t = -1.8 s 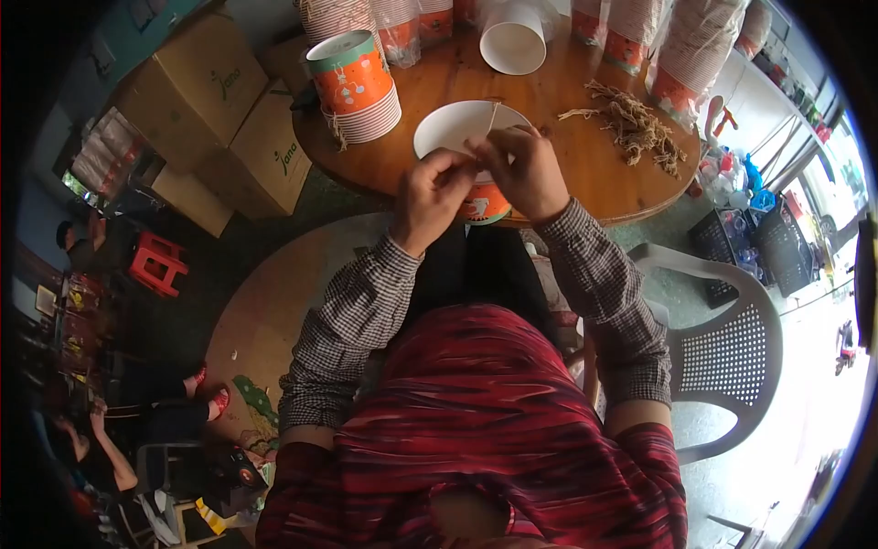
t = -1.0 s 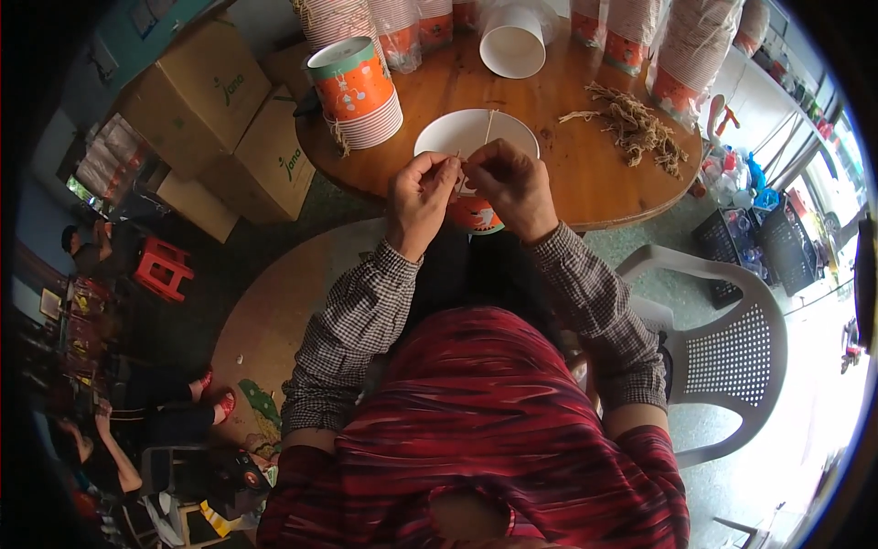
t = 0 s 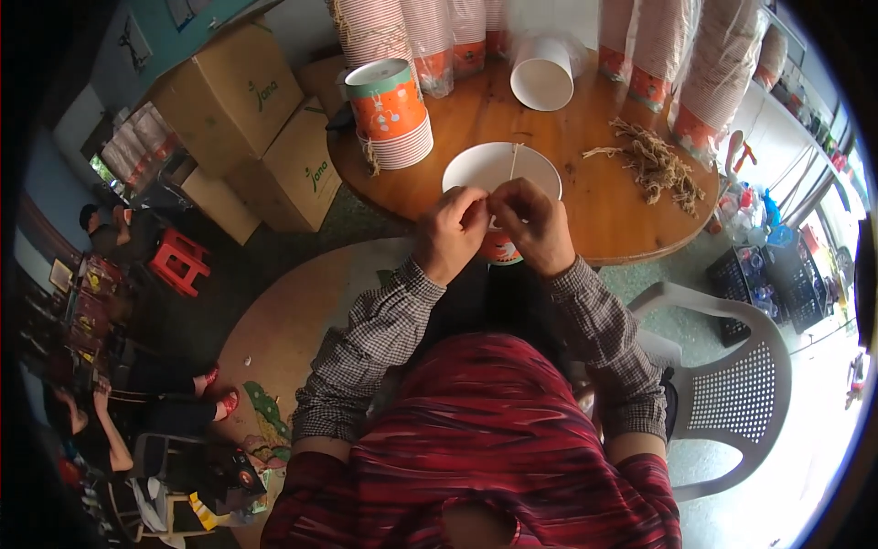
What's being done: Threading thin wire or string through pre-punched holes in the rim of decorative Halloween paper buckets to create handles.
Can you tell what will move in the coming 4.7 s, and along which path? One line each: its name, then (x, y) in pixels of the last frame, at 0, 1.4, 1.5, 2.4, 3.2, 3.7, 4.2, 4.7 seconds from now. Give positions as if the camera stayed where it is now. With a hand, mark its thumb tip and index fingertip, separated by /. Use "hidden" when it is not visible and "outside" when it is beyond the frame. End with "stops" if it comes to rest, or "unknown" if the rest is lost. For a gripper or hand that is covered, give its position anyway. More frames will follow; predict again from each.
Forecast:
left hand: (484, 202)/(484, 193) (483, 198)/(490, 200) (486, 199)/(489, 202) (480, 181)/(488, 182) (489, 181)/(491, 161) (488, 181)/(495, 172) (489, 182)/(490, 181) (494, 191)/(508, 194)
right hand: (501, 206)/(501, 199) (501, 206)/(499, 194) (501, 204)/(500, 196) (497, 188)/(498, 184) (523, 185)/(515, 174) (508, 193)/(503, 184) stops

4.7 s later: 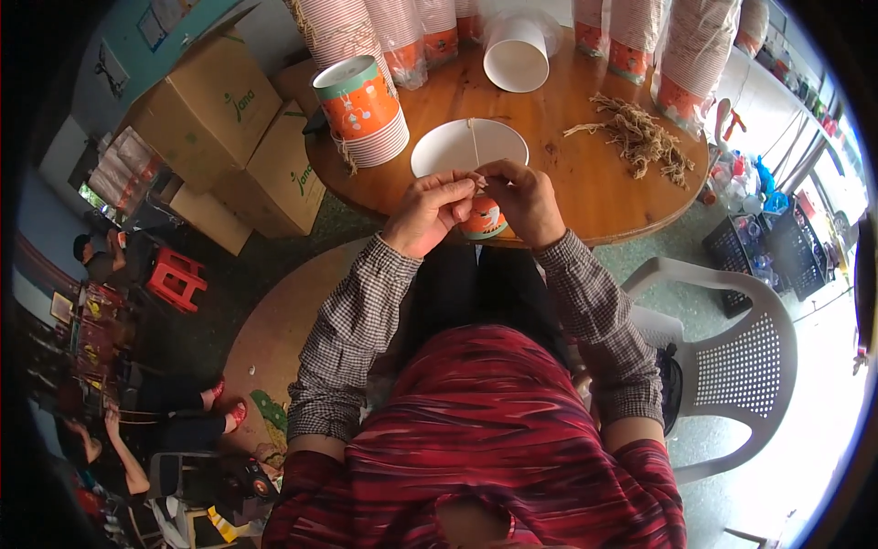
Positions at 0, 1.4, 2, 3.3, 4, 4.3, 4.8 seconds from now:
thin twine string: (476, 148) (475, 141) (470, 138) (474, 167) (462, 173) (470, 165) (466, 158)
left hand: (468, 180)/(482, 182) (455, 183)/(465, 180) (451, 186)/(457, 184) (468, 186)/(467, 189) (444, 173)/(447, 175) (469, 166)/(470, 158) (462, 160)/(461, 156)
right hand: (488, 182)/(484, 173) (480, 166)/(475, 163) (472, 179)/(467, 181) (482, 160)/(487, 158) (479, 156)/(478, 154) (478, 153)/(477, 150) (475, 162)/(462, 138)

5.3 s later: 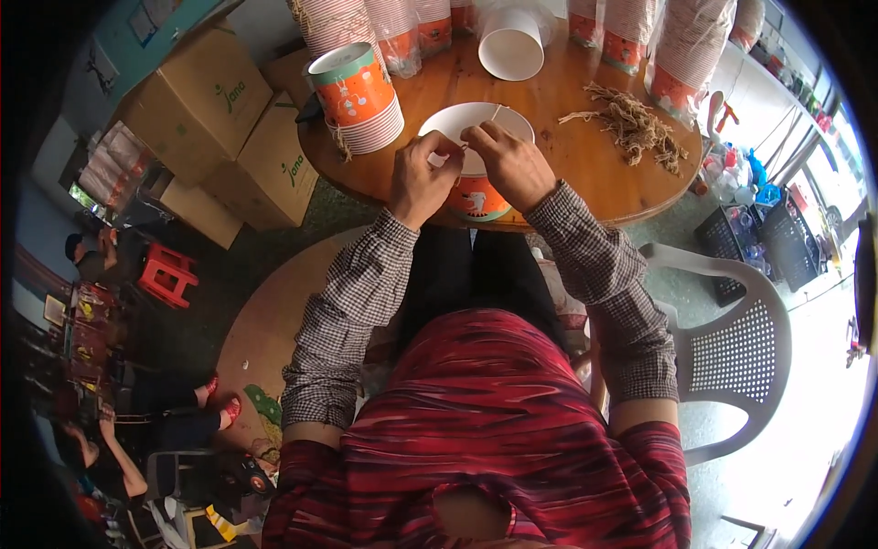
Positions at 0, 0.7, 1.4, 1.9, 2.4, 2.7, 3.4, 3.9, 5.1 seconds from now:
orange paper bucket: (476, 162) (483, 152) (480, 155) (481, 155) (478, 156) (473, 153) (476, 149) (448, 132) (338, 73)
thin twine string: (465, 145) (476, 152) (472, 162) (480, 159) (480, 156) (482, 158) (494, 169) (462, 148) (335, 99)
left hand: (460, 154)/(453, 152) (473, 164)/(464, 162) (470, 167)/(467, 160) (478, 164)/(471, 161) (473, 169)/(470, 167) (472, 169)/(471, 160) (474, 170)/(476, 157) (446, 155)/(442, 146) (450, 277)/(448, 269)
right hand: (484, 153)/(471, 133) (491, 151)/(476, 139) (482, 158)/(481, 151) (482, 153)/(476, 146) (488, 141)/(478, 135) (495, 139)/(488, 135) (522, 173)/(516, 152) (510, 177)/(503, 176) (337, 42)/(349, 25)

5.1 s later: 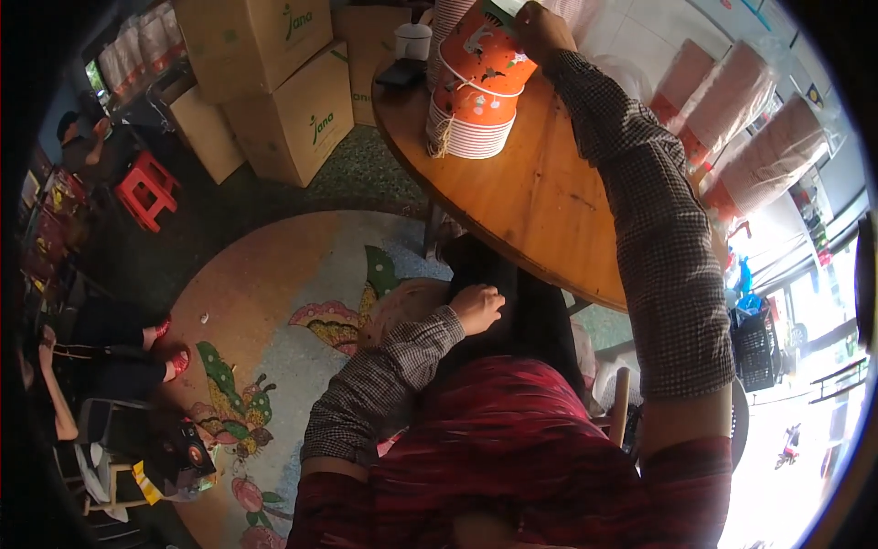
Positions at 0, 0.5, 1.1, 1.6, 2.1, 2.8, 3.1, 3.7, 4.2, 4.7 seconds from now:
orange paper bucket: (486, 58) (481, 78) (476, 79) (476, 78) (483, 72) stops
thin twine string: (466, 82) (463, 108) (455, 112) (452, 113) hidden hidden hidden hidden hidden hidden
orange paper bucket: (623, 117) (623, 117) (623, 117) (623, 117) (623, 117) (623, 117) (617, 116) (621, 115) (612, 150) (606, 201)
left hand: (500, 314)/(500, 305) (504, 312)/(506, 299) (500, 318)/(502, 306) (501, 317)/(503, 304) (494, 313)/(496, 299) (458, 297)/(456, 286) (459, 292)/(457, 283) (444, 256)/(436, 257) (442, 259)/(440, 255) (443, 293)/(442, 288)
right hand: (506, 26)/(525, 17) (487, 36)/(500, 33) (488, 41)/(490, 34) (485, 40)/(490, 35) (588, 77)/(595, 83) (641, 120)/(646, 112) (630, 103)/(629, 95) (632, 97)/(631, 95) (636, 140)/(631, 126) (648, 165)/(643, 168)

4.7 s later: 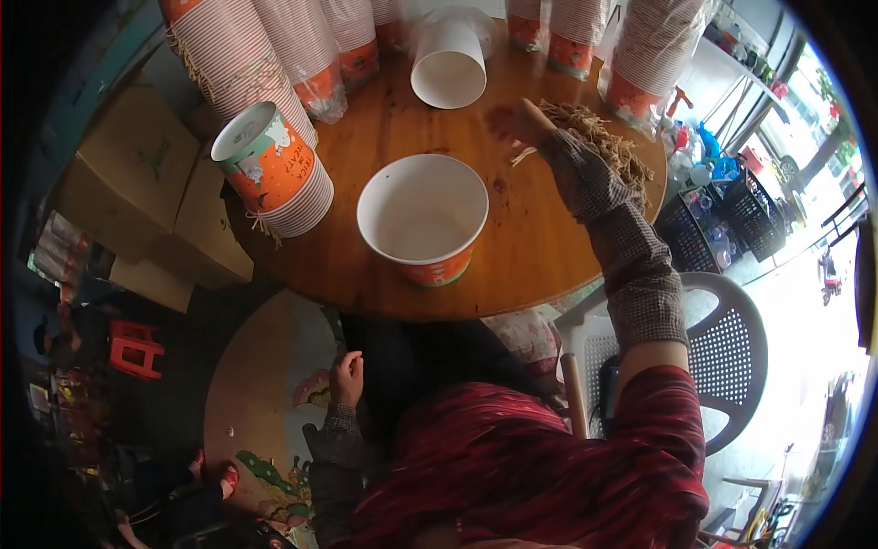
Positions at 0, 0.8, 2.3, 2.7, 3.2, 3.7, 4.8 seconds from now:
thin twine string: hidden hidden (560, 228) (554, 266) (471, 368) (413, 393) (413, 399)
bundle of twine pieces: (606, 148) (606, 148) (593, 171) (578, 157) stops
left hand: (361, 359)/(359, 353) (452, 358)/(454, 350) (559, 228)/(559, 228) (538, 343)/(538, 347) (463, 392)/(460, 390) (409, 396)/(406, 398) (409, 400)/(405, 401)
right hand: (483, 124)/(483, 129) (524, 202)/(523, 197) (567, 218)/(561, 222) (550, 181)/(549, 179) (512, 263)/(500, 269) (422, 393)/(422, 392) (423, 397)/(422, 394)

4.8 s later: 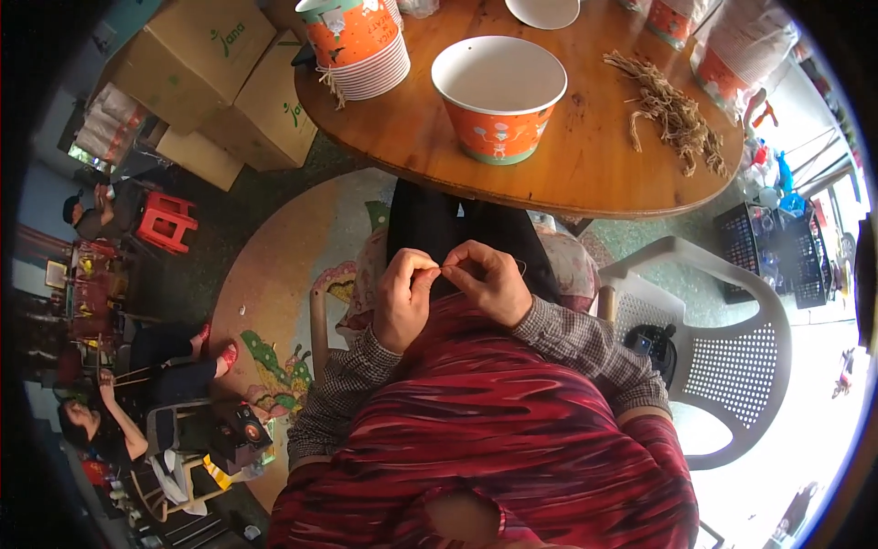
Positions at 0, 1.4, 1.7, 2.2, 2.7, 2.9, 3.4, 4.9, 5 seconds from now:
thin twine string: (440, 268) (449, 262) (484, 235) (541, 219) (546, 245) (544, 246) (544, 272) (529, 216) (523, 209)
left hand: (436, 266)/(432, 265) (445, 256)/(441, 266) (481, 227)/(473, 228) (521, 121)/(525, 93) (519, 117)/(521, 98) (522, 116)/(523, 97) (520, 116)/(524, 97) (521, 111)/(516, 105) (521, 113)/(514, 105)
right hand: (452, 270)/(452, 266) (459, 268)/(461, 264) (496, 237)/(498, 234) (548, 135)/(542, 139) (542, 124)/(536, 129) (541, 124)/(534, 129) (537, 123)/(532, 127) (527, 134)/(524, 134) (531, 146)/(529, 145)

